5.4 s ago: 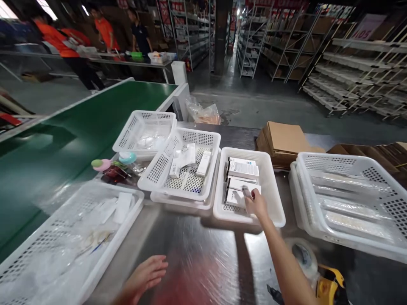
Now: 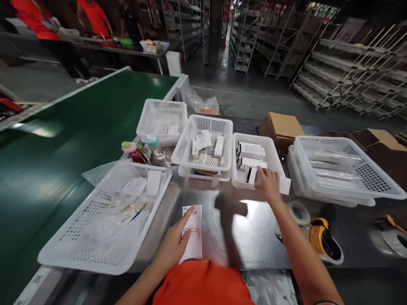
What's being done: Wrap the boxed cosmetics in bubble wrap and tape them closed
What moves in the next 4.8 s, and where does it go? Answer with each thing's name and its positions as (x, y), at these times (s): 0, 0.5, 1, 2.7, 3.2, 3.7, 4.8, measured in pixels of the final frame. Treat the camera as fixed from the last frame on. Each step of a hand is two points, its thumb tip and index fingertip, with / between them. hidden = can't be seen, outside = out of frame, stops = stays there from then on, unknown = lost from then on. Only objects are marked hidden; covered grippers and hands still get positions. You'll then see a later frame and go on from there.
white paper shipping label: (191, 232) (190, 221) (206, 245) (198, 227) (202, 220) (209, 209) (205, 223)
left hand: (191, 228)/(192, 206) (188, 218)/(190, 208) (205, 230)/(214, 220) (194, 217)/(188, 224) (197, 221)/(197, 205) (188, 227)/(196, 234) (193, 228)/(192, 235)
right hand: (257, 185)/(257, 168) (245, 173)/(242, 167) (211, 232)/(209, 234) (199, 230)/(210, 240) unknown

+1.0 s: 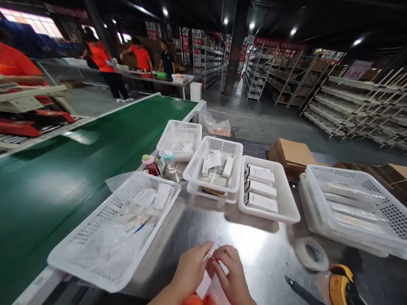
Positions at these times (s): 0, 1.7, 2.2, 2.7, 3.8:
white paper shipping label: (206, 275) (200, 252) (204, 244) (214, 232) (209, 248)
left hand: (207, 257)/(216, 247) (197, 239)/(191, 246) (200, 245)/(201, 226) (192, 249)/(197, 259) (196, 251)/(193, 259)
right hand: (213, 260)/(210, 262) (200, 256)/(211, 270) unknown

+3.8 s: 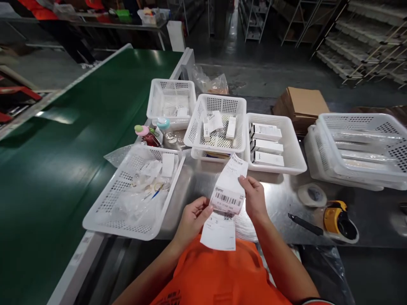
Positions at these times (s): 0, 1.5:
white paper shipping label: (226, 202) (289, 145)
left hand: (214, 206)/(213, 212) (214, 199)/(213, 200)
right hand: (240, 175)/(244, 188) (285, 155)/(282, 150)

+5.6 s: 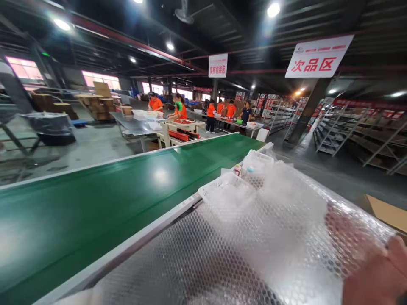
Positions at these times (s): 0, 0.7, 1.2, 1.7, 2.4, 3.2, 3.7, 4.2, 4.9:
white Chanel box with black trim: hidden (335, 242) (335, 242) (335, 242) (335, 242) (331, 243) (344, 230) (278, 239) (270, 240)
long sheet of bubble wrap: hidden (230, 286) (266, 254) (263, 256) (265, 253) (262, 253) (261, 250) hidden hidden

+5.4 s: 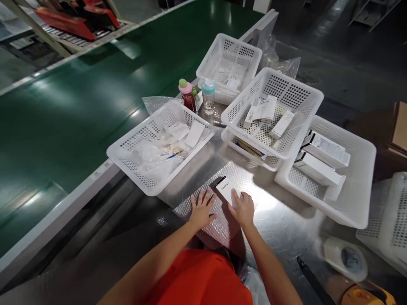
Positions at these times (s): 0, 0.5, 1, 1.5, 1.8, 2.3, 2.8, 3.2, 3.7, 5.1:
white Chanel box with black trim: (227, 191) (226, 192) (227, 192) (227, 193) (227, 193) (232, 198) (228, 192) (233, 197) (228, 192) (227, 199)
right hand: (230, 202)/(233, 189) (230, 203)/(232, 191) (229, 203)/(232, 191) (229, 204)/(232, 192) (229, 203)/(233, 191) (250, 180)/(254, 175) (232, 205)/(226, 201) (251, 190)/(251, 182) (228, 205)/(231, 194) (223, 218)/(217, 207)

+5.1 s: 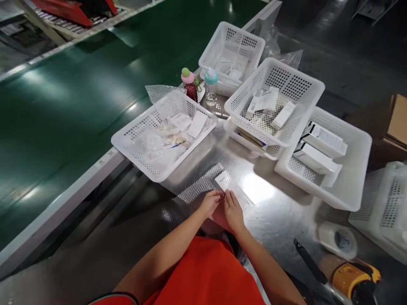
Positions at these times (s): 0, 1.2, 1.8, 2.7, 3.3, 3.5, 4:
white Chanel box with black trim: (229, 186) (232, 178) (225, 184) (228, 181) (222, 188) (221, 192) (234, 186)
long sheet of bubble wrap: (213, 197) (211, 192) (205, 196) (208, 193) (205, 198) (204, 199) (213, 196)
right hand: (226, 204)/(220, 194) (233, 187)/(238, 180) (229, 195)/(229, 190) (234, 192)/(237, 182) (221, 202)/(221, 196) (224, 200)/(231, 191) (236, 192)/(244, 186)

